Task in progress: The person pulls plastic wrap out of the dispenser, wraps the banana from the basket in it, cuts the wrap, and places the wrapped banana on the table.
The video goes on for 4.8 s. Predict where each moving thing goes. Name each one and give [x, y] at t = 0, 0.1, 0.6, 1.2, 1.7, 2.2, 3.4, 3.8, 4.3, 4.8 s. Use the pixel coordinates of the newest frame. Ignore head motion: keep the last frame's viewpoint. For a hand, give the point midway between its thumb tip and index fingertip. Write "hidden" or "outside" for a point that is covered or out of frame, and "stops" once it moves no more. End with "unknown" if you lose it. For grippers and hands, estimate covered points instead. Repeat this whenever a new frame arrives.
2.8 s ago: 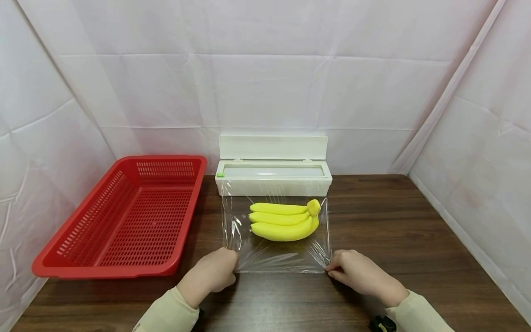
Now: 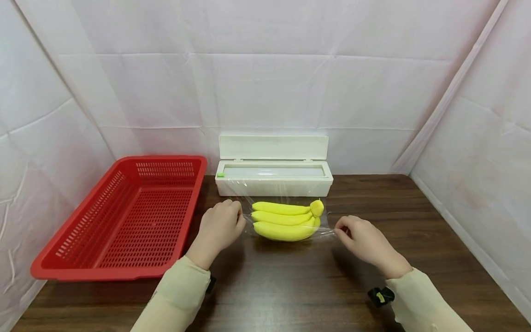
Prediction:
left hand: [242, 216] [242, 215] [243, 218] [244, 221] [245, 220] [250, 219] [277, 245] [279, 237] stops
right hand: [335, 229] [335, 229] [332, 232] [333, 235] [338, 236] [341, 233] [338, 232] [335, 234] [324, 235] [299, 242]

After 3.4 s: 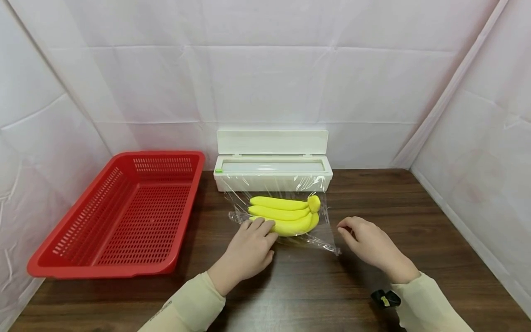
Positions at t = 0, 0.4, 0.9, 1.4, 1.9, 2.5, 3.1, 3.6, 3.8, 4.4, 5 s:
yellow banana bunch: [284, 215] [282, 215] [282, 215] [282, 214] [281, 214] [282, 211] [282, 210] [282, 209] [282, 208] [284, 203] [287, 202]
clear plastic wrap sheet: [280, 211] [279, 210] [279, 210] [278, 209] [278, 207] [278, 204] [278, 203] [278, 203] [278, 202] [278, 198] [278, 197]
left hand: [276, 241] [279, 233] [281, 231] [281, 231] [281, 230] [278, 224] [277, 217] [276, 215] [276, 216] [278, 203] [280, 193]
right hand: [338, 227] [334, 229] [324, 231] [299, 238] [292, 234] [290, 229] [288, 225] [289, 220] [290, 218] [291, 208] [291, 203]

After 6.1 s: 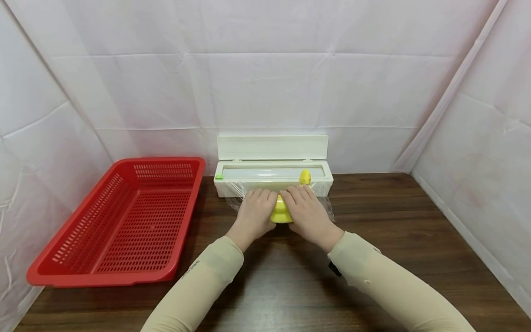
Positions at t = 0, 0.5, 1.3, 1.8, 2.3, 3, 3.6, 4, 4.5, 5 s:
yellow banana bunch: [280, 206] [280, 207] [278, 212] [278, 219] [277, 222] [277, 225] [277, 226] [278, 228] [280, 231] [280, 234]
clear plastic wrap sheet: [278, 202] [277, 203] [276, 206] [276, 209] [276, 211] [276, 213] [276, 214] [276, 215] stops
left hand: [275, 208] [275, 211] [274, 216] [274, 221] [273, 225] [273, 227] [274, 229] [274, 230] [275, 233] [275, 237]
right hand: [288, 206] [287, 209] [285, 215] [283, 220] [283, 223] [283, 226] [282, 228] [283, 230] [287, 232] [287, 234]

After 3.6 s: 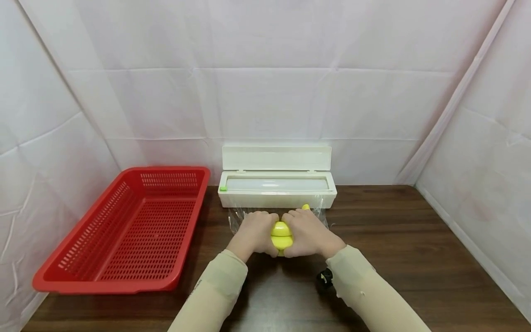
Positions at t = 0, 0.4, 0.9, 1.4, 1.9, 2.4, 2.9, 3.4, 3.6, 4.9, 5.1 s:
left hand: [277, 239] [277, 240] [278, 243] [278, 247] [279, 235] [281, 233] [279, 230] [280, 229] [280, 229] [278, 226] [277, 225]
right hand: [285, 238] [286, 240] [290, 242] [290, 244] [288, 240] [288, 236] [288, 234] [286, 228] [289, 223] [285, 226] [284, 226]

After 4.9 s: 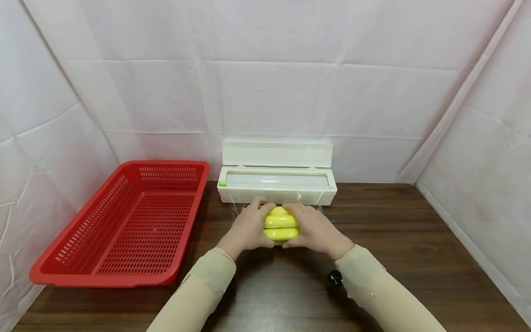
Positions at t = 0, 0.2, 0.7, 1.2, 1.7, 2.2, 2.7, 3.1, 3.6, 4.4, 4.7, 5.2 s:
left hand: [277, 222] [276, 221] [277, 223] [276, 226] [274, 222] [279, 216] [280, 223] [279, 223] [278, 220] [278, 213] stops
right hand: [284, 223] [283, 223] [282, 222] [281, 222] [281, 223] [283, 222] [284, 219] [282, 211] [280, 211] [284, 214] stops

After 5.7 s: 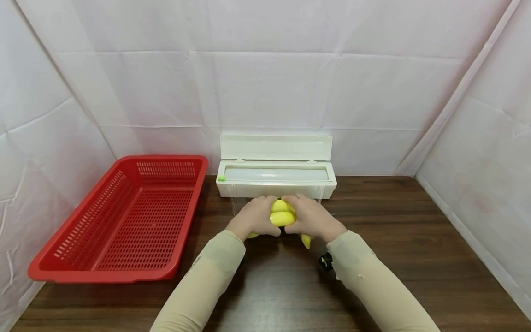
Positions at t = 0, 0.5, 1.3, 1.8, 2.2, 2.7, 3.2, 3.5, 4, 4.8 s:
left hand: [279, 216] [280, 222] [280, 226] [280, 219] [281, 218] [280, 215] [282, 215] [278, 205] [266, 191] unknown
right hand: [286, 211] [287, 216] [287, 221] [285, 220] [284, 218] [287, 215] [285, 214] [285, 212] [293, 202] unknown

